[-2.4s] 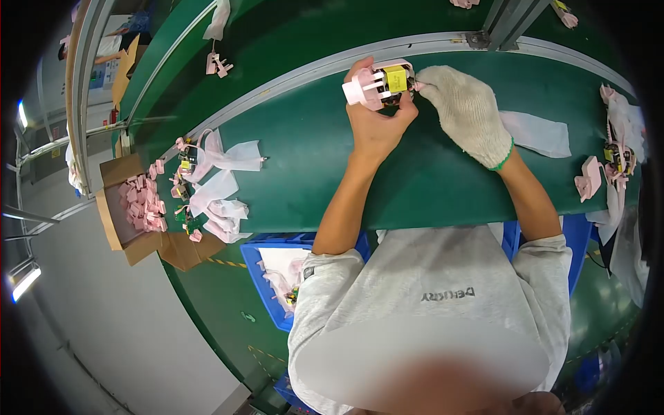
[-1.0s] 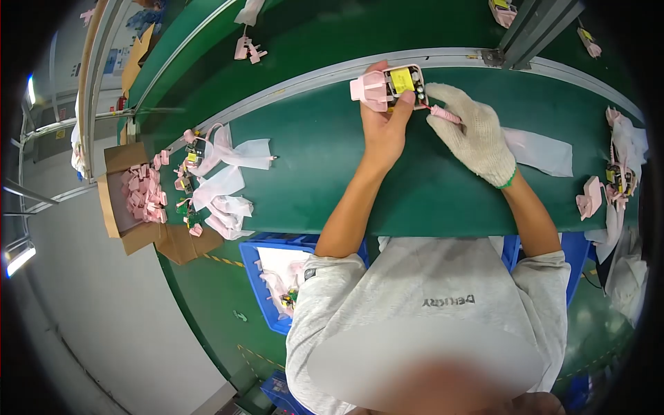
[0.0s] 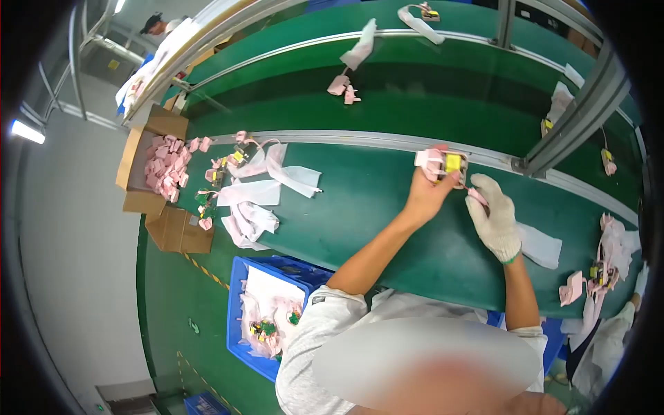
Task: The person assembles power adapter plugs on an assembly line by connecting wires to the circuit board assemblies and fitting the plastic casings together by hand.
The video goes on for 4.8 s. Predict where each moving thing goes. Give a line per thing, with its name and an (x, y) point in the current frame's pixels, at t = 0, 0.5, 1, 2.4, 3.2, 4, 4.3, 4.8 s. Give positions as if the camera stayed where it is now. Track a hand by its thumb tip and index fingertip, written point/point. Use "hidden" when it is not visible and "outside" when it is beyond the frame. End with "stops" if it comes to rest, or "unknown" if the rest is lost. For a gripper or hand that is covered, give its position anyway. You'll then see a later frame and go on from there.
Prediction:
pink power adapter with sleeved cable: (447, 164) (458, 175) (465, 183) (451, 178) (460, 180) (453, 184) (470, 187) (460, 202)
left hand: (456, 176)/(445, 148) (464, 186)/(451, 159) (466, 200)/(463, 167) (461, 191)/(444, 152) (467, 189)/(453, 157) (473, 203)/(470, 168) (484, 234)/(482, 198) (464, 257)/(461, 217)
right hand: (468, 206)/(473, 188) (473, 193)/(474, 186) (481, 189)/(481, 187) (477, 192)/(478, 182) (482, 193)/(486, 189) (475, 208)/(477, 209) (485, 213)/(475, 212) (473, 246)/(481, 221)

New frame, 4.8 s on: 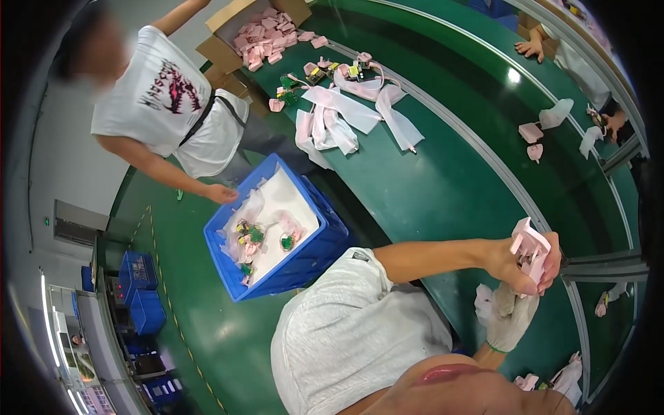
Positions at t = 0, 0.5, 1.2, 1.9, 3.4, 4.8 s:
pink power adapter with sleeved cable: (531, 254) (533, 287) (532, 262) (537, 261) (524, 232) (522, 245)
left hand: (531, 295)/(545, 265) (515, 333)/(534, 314) (526, 287)/(537, 265) (521, 266)/(535, 257) (529, 238)/(530, 229) (528, 236)/(532, 213)
right hand: (504, 293)/(518, 279) (513, 318)/(510, 296) (532, 297)/(544, 280) (551, 263)/(548, 253) (529, 244)/(535, 233) (538, 254)/(542, 245)

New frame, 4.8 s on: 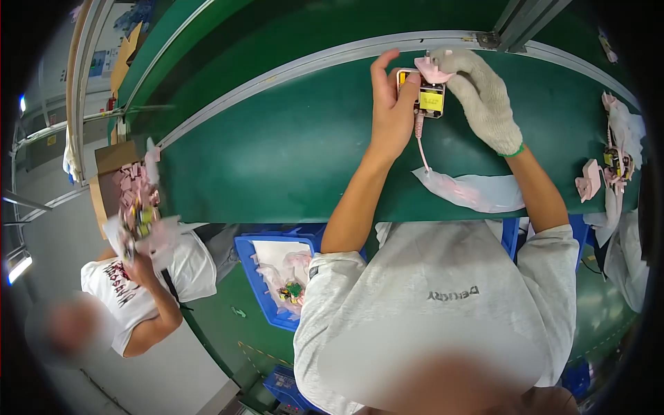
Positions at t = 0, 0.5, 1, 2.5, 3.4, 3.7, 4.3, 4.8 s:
pink power adapter with sleeved cable: (423, 92) (454, 115) (473, 129) (438, 101) (348, 161) (342, 164) (319, 3) outside
left hand: (417, 78)/(394, 50) (425, 91)/(429, 76) (424, 98)/(419, 70) (441, 102)/(413, 57) (360, 174)/(341, 130) (351, 178)/(340, 141) outside outside
right hand: (450, 79)/(441, 65) (456, 114)/(456, 106) (464, 126)/(458, 115) (455, 91)/(448, 79) (463, 193)/(445, 162) (462, 147)/(436, 122) (451, 83)/(438, 59) (462, 96)/(454, 78)

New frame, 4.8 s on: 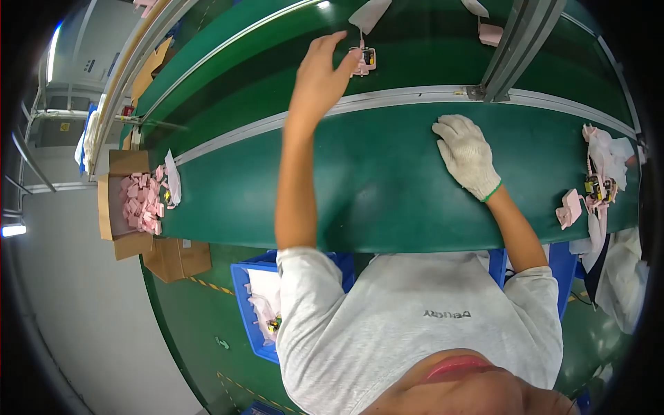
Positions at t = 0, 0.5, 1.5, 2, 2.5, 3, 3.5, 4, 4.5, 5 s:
pink power adapter with sleeved cable: (490, 34) (490, 34) (544, 46) (580, 61) (433, 96) (370, 102) (399, 109) (394, 113) (397, 114) (399, 116)
left hand: (357, 52)/(341, 31) (120, 187)/(102, 294) unknown
right hand: (446, 141)/(439, 126) (472, 163)/(466, 146) (506, 41)/(507, 28) (572, 63)/(576, 29) (466, 92)/(446, 38) (409, 133)/(402, 126) (423, 124)/(425, 112) (421, 131)/(419, 122) (430, 130)/(422, 117) (425, 132)/(425, 124)

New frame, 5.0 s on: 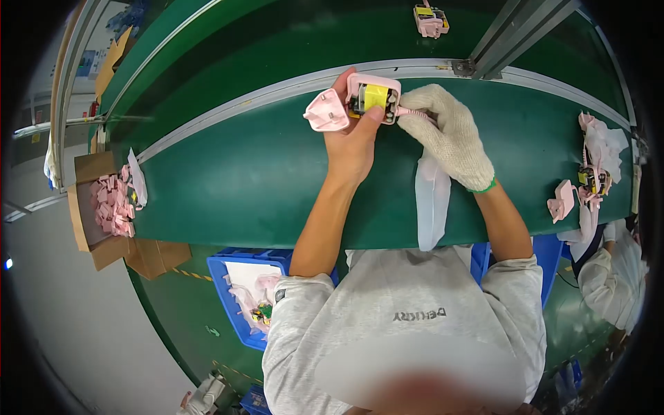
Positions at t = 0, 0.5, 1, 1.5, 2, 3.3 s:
pink power adapter with sleeved cable: (371, 99) (371, 100) (376, 112) (372, 126) (399, 96) (409, 98)
left hand: (378, 106)/(346, 70) (373, 108)/(349, 73) (377, 137)/(358, 59) (369, 162)/(363, 100) (416, 125)/(382, 56) (404, 116)/(403, 87)
right hand: (404, 120)/(404, 109) (400, 119)/(406, 114) (413, 128)/(421, 115) (409, 159)/(399, 175) (414, 134)/(411, 144) (423, 117)/(423, 132)

